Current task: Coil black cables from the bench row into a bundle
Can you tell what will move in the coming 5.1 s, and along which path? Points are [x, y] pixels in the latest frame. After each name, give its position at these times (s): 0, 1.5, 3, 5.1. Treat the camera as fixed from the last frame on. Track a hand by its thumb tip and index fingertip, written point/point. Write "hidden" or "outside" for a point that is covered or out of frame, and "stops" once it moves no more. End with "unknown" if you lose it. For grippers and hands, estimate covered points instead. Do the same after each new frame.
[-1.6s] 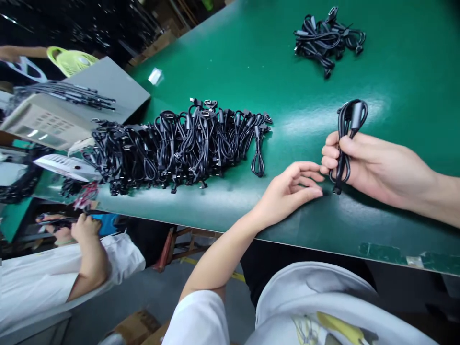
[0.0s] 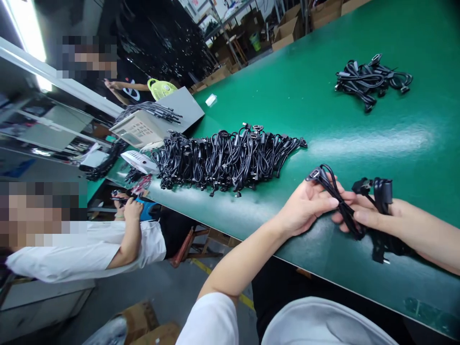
coiled black cable: [381, 213] [386, 212] [383, 233] hidden
coiled black cable: [338, 198] [350, 205] [341, 211] hidden
left hand: [347, 205]/[335, 181] [326, 193]/[322, 170] [329, 193]/[325, 184] [367, 217]/[365, 220]
right hand: [343, 211]/[341, 217] [349, 214]/[341, 219] [346, 236]/[352, 243] unknown

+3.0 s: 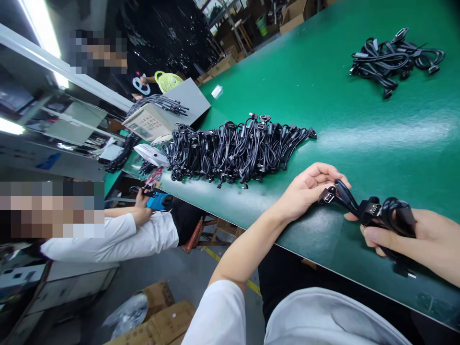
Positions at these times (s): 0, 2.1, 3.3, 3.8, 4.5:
coiled black cable: [399, 228] hidden hidden hidden [418, 185]
coiled black cable: hidden hidden [309, 141] [318, 152] [340, 179]
left hand: [342, 185]/[337, 175] [382, 211]/[378, 213] [317, 144]/[318, 142] unknown

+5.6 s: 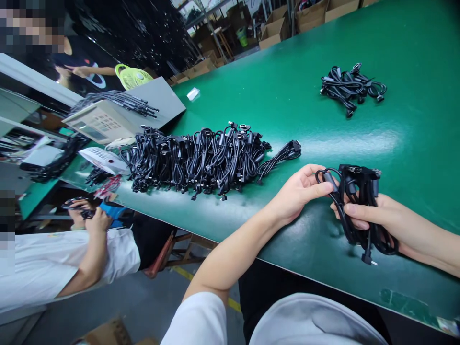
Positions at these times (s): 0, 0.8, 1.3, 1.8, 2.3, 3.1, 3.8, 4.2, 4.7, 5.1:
coiled black cable: [370, 206] [373, 213] [375, 218] [403, 168] [410, 167] [411, 170] [406, 178] [387, 189] [383, 191] [373, 208]
coiled black cable: [344, 211] [344, 210] [341, 210] [371, 160] [381, 160] [387, 163] [378, 164] hidden hidden hidden
coiled black cable: [283, 156] [283, 156] [283, 156] [283, 156] [283, 156] [283, 156] [283, 156] [289, 151] [311, 168] [330, 192]
left hand: [344, 185]/[329, 175] [338, 181]/[341, 172] [329, 171]/[333, 172] [367, 217]/[354, 202] [377, 219]/[355, 215] [365, 208]/[340, 204] [362, 204]/[335, 203] [296, 163]/[295, 154] [326, 171]/[321, 163] [341, 177]/[325, 170]

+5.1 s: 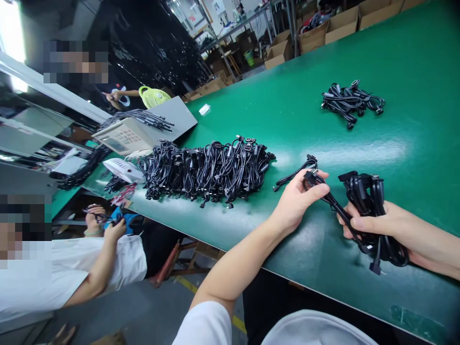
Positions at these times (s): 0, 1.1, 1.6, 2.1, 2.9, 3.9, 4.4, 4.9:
coiled black cable: [375, 218] [372, 212] [371, 212] [373, 215] [376, 216] [410, 175] [428, 162] [431, 166]
coiled black cable: [332, 201] [334, 198] [335, 199] [333, 198] [325, 216] [373, 183] [386, 174] [384, 179]
left hand: [339, 188]/[326, 180] [328, 181]/[318, 179] [331, 183]/[315, 177] [322, 178]/[311, 172] [330, 187]/[331, 178] [358, 214]/[353, 206] [371, 228]/[359, 219] [361, 223]/[355, 214]
right hand: [348, 222]/[352, 222] [343, 218]/[350, 214] [342, 210]/[345, 208] [345, 227]/[344, 212] [342, 216]/[336, 207] [376, 174]/[379, 176] [386, 169]/[389, 169] [391, 166]/[395, 172]

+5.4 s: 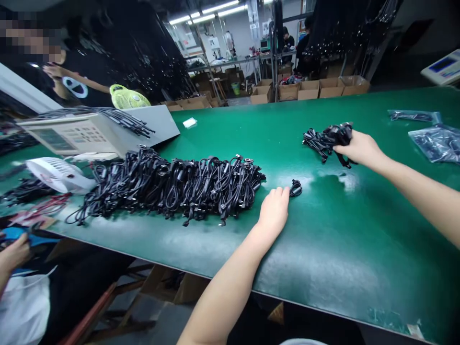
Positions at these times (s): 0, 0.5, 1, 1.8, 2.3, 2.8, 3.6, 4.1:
coiled black cable: [341, 141] [312, 141] [311, 145] stops
coiled black cable: [293, 190] [288, 192] [320, 220] [321, 213] [321, 212] [324, 212] [333, 217] [333, 217]
left hand: [284, 201]/[287, 190] [295, 190]/[294, 186] [328, 216]/[330, 212] [319, 206]/[318, 206] [325, 210]/[308, 195] [317, 209]/[320, 195] [320, 212]/[320, 205] [320, 212]/[320, 205]
right hand: [333, 149]/[338, 142] [298, 147]/[308, 130] [315, 238]/[310, 226] [318, 224]/[317, 238] [321, 224]/[313, 224] [321, 221]/[323, 221] [326, 223]/[328, 223] [326, 224]/[327, 226]

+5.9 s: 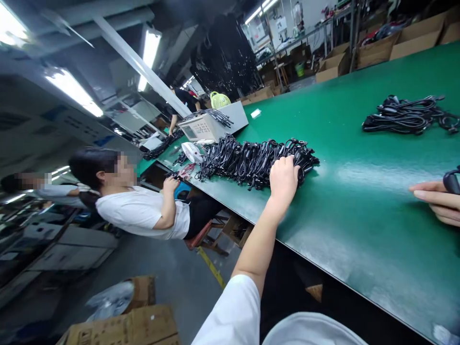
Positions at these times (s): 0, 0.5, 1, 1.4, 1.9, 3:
coiled black cable: hidden hidden hidden [437, 222] [440, 221] [415, 227]
coiled black cable: [295, 168] [323, 183] [375, 212] [399, 220] [401, 212] [387, 216]

